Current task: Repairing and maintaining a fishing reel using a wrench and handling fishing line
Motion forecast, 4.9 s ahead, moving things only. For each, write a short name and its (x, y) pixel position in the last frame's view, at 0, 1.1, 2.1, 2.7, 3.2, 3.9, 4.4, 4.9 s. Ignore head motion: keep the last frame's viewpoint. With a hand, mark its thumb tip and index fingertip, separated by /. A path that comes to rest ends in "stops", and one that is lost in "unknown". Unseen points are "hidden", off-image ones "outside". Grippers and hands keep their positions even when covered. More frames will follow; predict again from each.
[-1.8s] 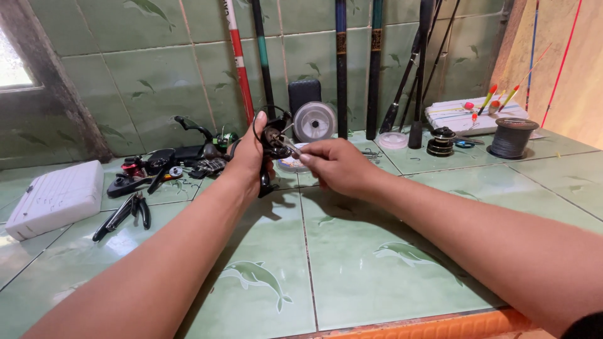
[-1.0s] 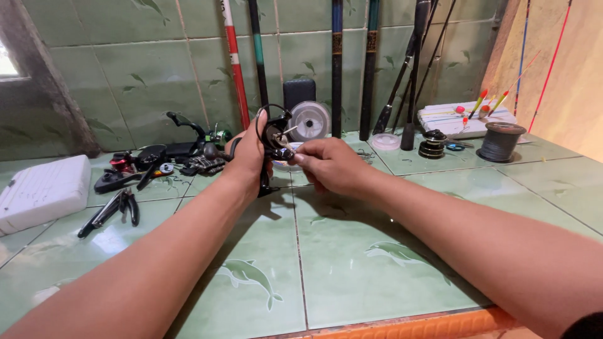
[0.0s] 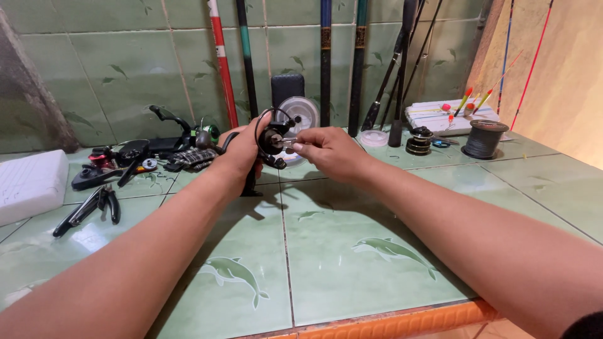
silver combination wrench: (294, 144) (300, 144) (308, 160) (303, 143) (303, 169) (297, 142) (295, 179) (300, 140)
black reel rotor with bail wire: (274, 139) (276, 138) (262, 133) (280, 139) (271, 136) (278, 137) (273, 134) (279, 138)
left hand: (272, 114)/(270, 138) (270, 118)/(269, 143) (251, 109)/(253, 133) (278, 115)/(273, 145) (262, 113)/(264, 139) (271, 114)/(271, 140) (262, 108)/(266, 135) (275, 114)/(273, 138)
right hand: (300, 146)/(295, 152) (306, 144)/(298, 151) (298, 145)/(292, 157) (309, 140)/(304, 148) (295, 153)/(290, 166) (302, 142)/(300, 155) (290, 158)/(287, 169) (306, 142)/(300, 151)

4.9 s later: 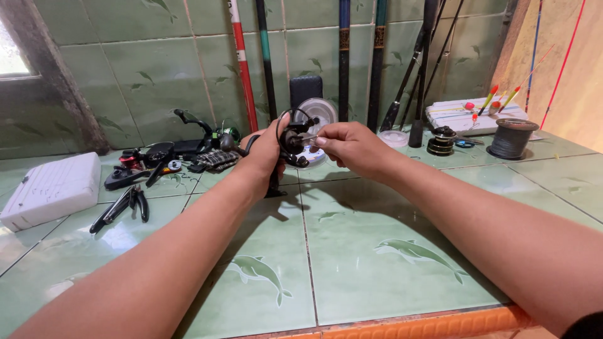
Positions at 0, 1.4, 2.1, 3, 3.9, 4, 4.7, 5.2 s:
silver combination wrench: (316, 141) (322, 170) (316, 147) (331, 152) (339, 158) (340, 157) (324, 175) (327, 147)
right hand: (322, 143)/(315, 152) (315, 153)/(315, 166) (321, 148)/(320, 156) (321, 144)/(321, 155) (325, 143)/(322, 155) (323, 143)/(322, 156) (315, 148)/(313, 161) (322, 144)/(320, 154)

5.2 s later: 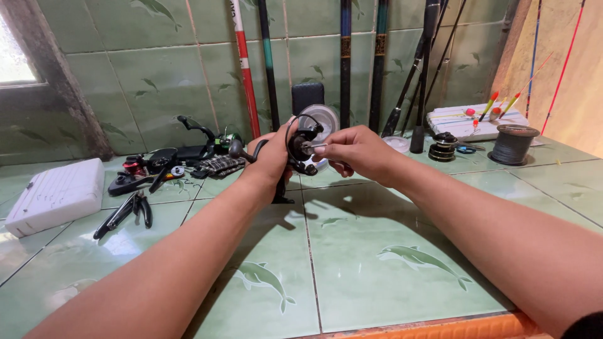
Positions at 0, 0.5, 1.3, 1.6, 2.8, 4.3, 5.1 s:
silver combination wrench: (325, 154) (320, 182) (319, 186) (332, 168) (315, 151) (335, 168) (335, 172)
left hand: (300, 120)/(299, 142) (288, 117)/(289, 137) (291, 119)/(292, 141) (290, 116)/(292, 137) (291, 121)/(290, 143) (292, 119)/(292, 142) (296, 121)/(295, 147)

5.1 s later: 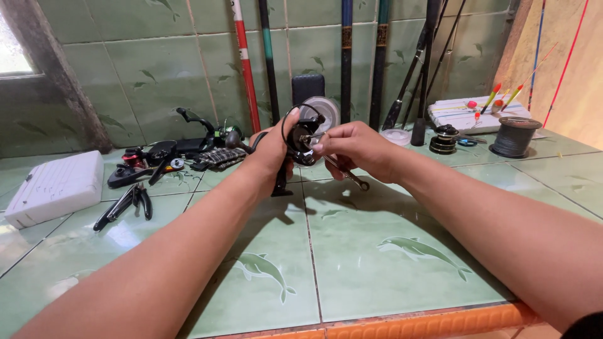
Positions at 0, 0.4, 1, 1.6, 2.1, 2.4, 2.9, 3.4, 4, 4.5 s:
black spinning reel body: (284, 160) (282, 158) (285, 160) (271, 154) (278, 156) (281, 154) (283, 152) (277, 153) (263, 155) (273, 155)
silver combination wrench: (337, 165) (323, 177) (322, 178) (372, 157) (338, 166) hidden hidden hidden hidden hidden
black reel rotor with bail wire: (302, 136) (296, 133) (301, 136) (281, 134) (292, 138) (304, 147) (309, 146) (301, 145) (276, 138) (291, 140)
small rotor nut: hidden hidden hidden hidden hidden hidden (309, 148) (313, 147) (336, 175) (335, 177)
left hand: (297, 113)/(296, 140) (293, 109)/(292, 134) (299, 113)/(298, 138) (274, 113)/(277, 135) (279, 116)/(281, 138) (290, 118)/(288, 137) (296, 118)/(292, 136) (286, 116)/(283, 136) (260, 121)/(263, 143) (269, 124)/(279, 138)
right hand: (321, 149)/(321, 157) (311, 152)/(315, 161) (312, 154)/(315, 163) (352, 147)/(357, 150) (335, 158)/(337, 149) (311, 155)/(307, 143) (313, 151)/(319, 155) (317, 149)/(318, 148) (342, 177)/(339, 173) (313, 156)/(309, 112)

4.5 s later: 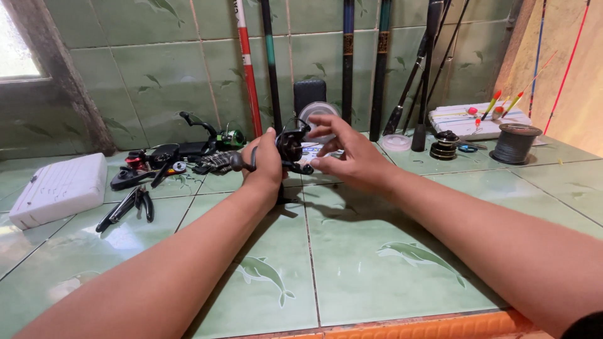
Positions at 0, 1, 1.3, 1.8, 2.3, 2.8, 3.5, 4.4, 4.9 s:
black spinning reel body: (274, 160) (265, 154) (265, 153) (264, 152) (265, 152) stops
black reel rotor with bail wire: (292, 145) (332, 119) (362, 112) (374, 115) (384, 121) (390, 159) hidden (390, 157) (390, 157)
small rotor nut: (336, 182) (333, 185) (333, 185) (333, 185) (333, 185) (333, 185) (333, 185) (367, 125) (387, 145)
left hand: (271, 129)/(280, 143) (258, 139)/(259, 147) (256, 137)/(258, 145) (255, 135)/(257, 144) (256, 135)/(257, 143) (259, 135)/(258, 142) stops
right hand: (314, 161)/(311, 118) (327, 128)/(342, 99) (384, 96)/(351, 122) (398, 98)/(347, 116) (377, 106)/(386, 108) (380, 159)/(401, 138) (334, 172)/(330, 169) (371, 131)/(370, 124) (394, 150)/(387, 143)

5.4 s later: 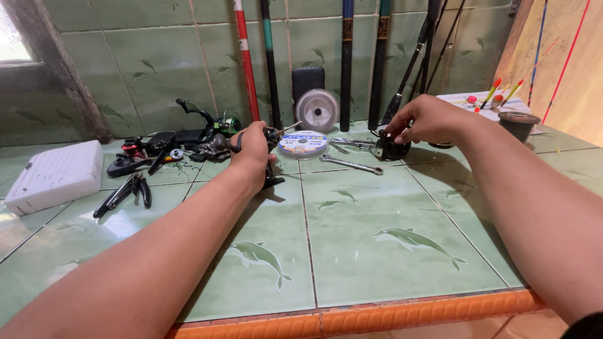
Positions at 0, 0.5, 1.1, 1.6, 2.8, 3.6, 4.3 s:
black spinning reel body: (269, 141) (268, 142) (270, 142) (270, 144) (280, 165) (291, 137) (291, 137)
silver combination wrench: (351, 165) (351, 165) (351, 165) (321, 162) (361, 170) stops
black reel rotor with bail wire: (392, 147) (392, 147) (392, 147) (392, 147) (392, 147) (392, 147) (480, 116)
left hand: (261, 125)/(261, 131) (261, 125)/(259, 132) (264, 122)/(275, 130) (264, 109)/(276, 130) (293, 154)/(287, 150) (382, 124)/(372, 126) (446, 109)/(436, 106)
right hand: (398, 143)/(389, 132) (395, 127)/(391, 122) (332, 142)/(327, 141) (331, 162)/(334, 162) (334, 117)/(332, 140) (423, 114)/(425, 128) (485, 108)/(486, 118)

